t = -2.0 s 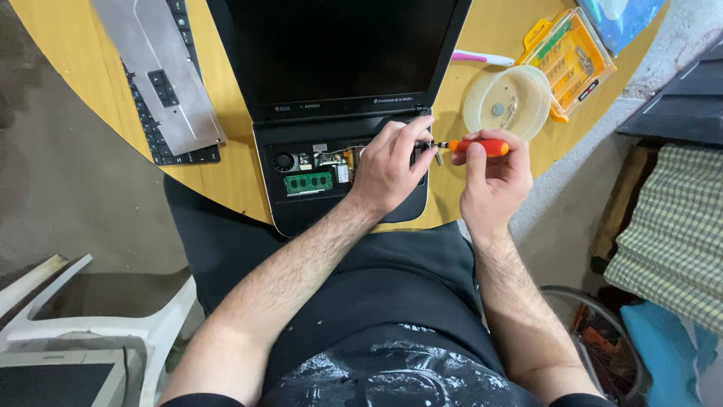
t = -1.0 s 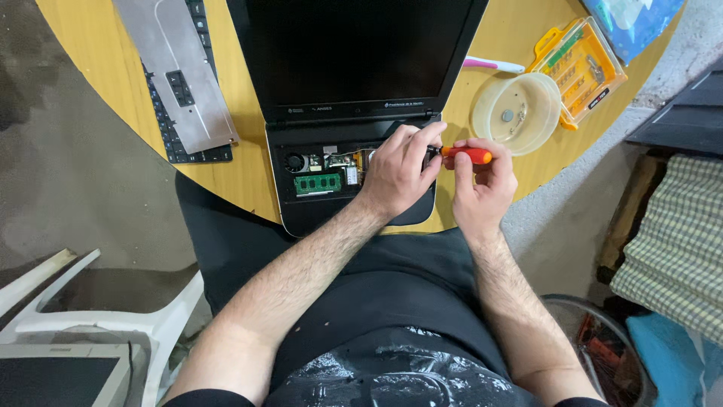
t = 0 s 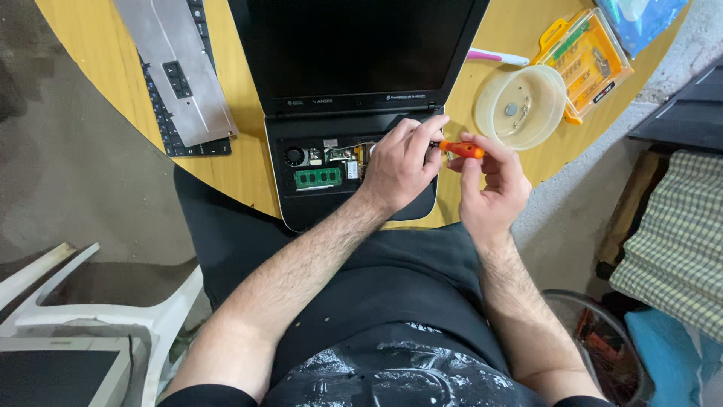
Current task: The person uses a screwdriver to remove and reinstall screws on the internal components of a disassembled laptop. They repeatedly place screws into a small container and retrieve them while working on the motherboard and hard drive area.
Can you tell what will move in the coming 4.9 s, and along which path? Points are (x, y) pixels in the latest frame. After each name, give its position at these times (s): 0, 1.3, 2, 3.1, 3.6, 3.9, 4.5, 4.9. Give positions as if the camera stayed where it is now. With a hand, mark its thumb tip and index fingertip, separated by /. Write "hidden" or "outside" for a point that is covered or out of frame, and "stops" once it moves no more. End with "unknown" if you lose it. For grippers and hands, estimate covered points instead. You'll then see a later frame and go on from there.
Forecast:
left hand: (433, 147)/(444, 122) (437, 145)/(447, 114) (451, 150)/(454, 142) (438, 143)/(446, 145) (445, 144)/(442, 142) (441, 142)/(436, 137) (443, 141)/(440, 141) (438, 154)/(431, 115)
right hand: (473, 151)/(474, 137) (446, 153)/(472, 143) (454, 151)/(455, 143) (443, 161)/(460, 140) (458, 153)/(467, 125) (441, 153)/(448, 138) (443, 152)/(457, 140) (446, 149)/(460, 136)

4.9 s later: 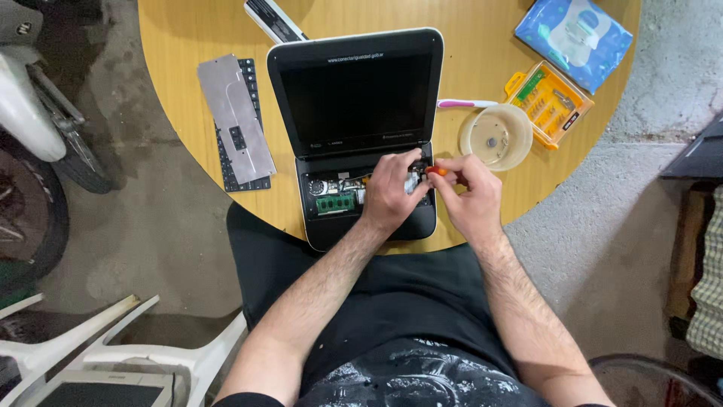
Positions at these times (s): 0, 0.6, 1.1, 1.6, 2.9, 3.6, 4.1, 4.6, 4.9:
orange-red screwdriver: (435, 171) (451, 179) (487, 222) (503, 214) (521, 163) (528, 162) (541, 163) (504, 199) (467, 222)
left hand: (431, 181)/(417, 148) (435, 183)/(431, 159) (456, 229)/(453, 229) (459, 221)/(458, 215) (501, 183)/(484, 112) (499, 186)/(485, 115) (506, 193)/(498, 132) (460, 226)/(447, 191) (419, 248)/(422, 227)
right hand: (431, 172)/(439, 159) (453, 180)/(466, 171) (488, 221)/(493, 211) (508, 209)/(506, 205) (512, 159)/(521, 157) (520, 156)/(527, 154) (544, 156)/(548, 155) (534, 187)/(519, 186) (466, 211)/(481, 204)

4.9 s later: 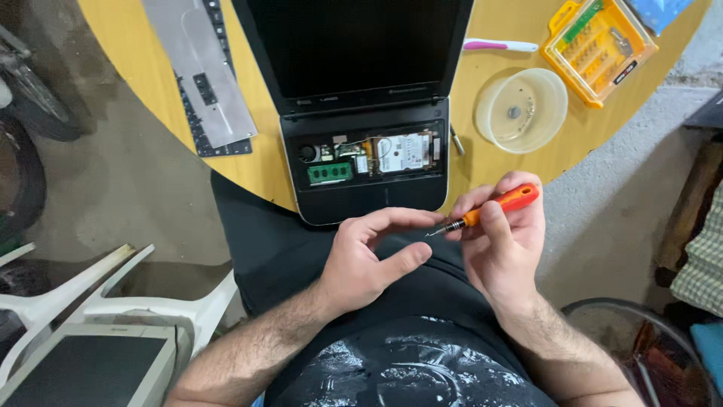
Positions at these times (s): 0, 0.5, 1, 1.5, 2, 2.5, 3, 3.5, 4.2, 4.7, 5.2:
orange-red screwdriver: (489, 210) (482, 223) (482, 216) (482, 223) (483, 241) (483, 251) (481, 254) (549, 230) (473, 176) stops
left hand: (434, 253)/(437, 222) (413, 251)/(421, 240) (419, 239)/(428, 226) (420, 237)/(425, 227) (416, 244)/(422, 237) (417, 241)/(419, 233) (414, 240)/(417, 231) (407, 207)/(397, 172) (432, 193)/(433, 170) stops
right hand: (491, 200)/(508, 187) (482, 216)/(505, 200) (482, 207)/(506, 195) (483, 214)/(508, 200) (470, 245)/(506, 229) (459, 250)/(501, 243) (459, 248)/(499, 246) (536, 219)/(571, 222) (462, 169)/(487, 167) (459, 169)/(482, 164) (457, 169)/(479, 166)

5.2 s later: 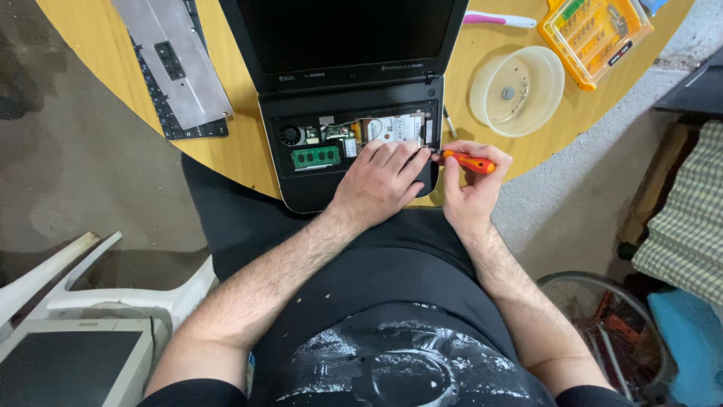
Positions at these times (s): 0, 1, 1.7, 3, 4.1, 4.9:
orange-red screwdriver: (464, 161) (444, 155) (444, 156) (446, 153) (434, 150) (438, 152)
right hand: (451, 154)/(474, 152) (442, 170)/(462, 153) (447, 167)/(466, 165) (449, 162)/(470, 157) (443, 153)/(467, 164) (444, 161)/(462, 161)

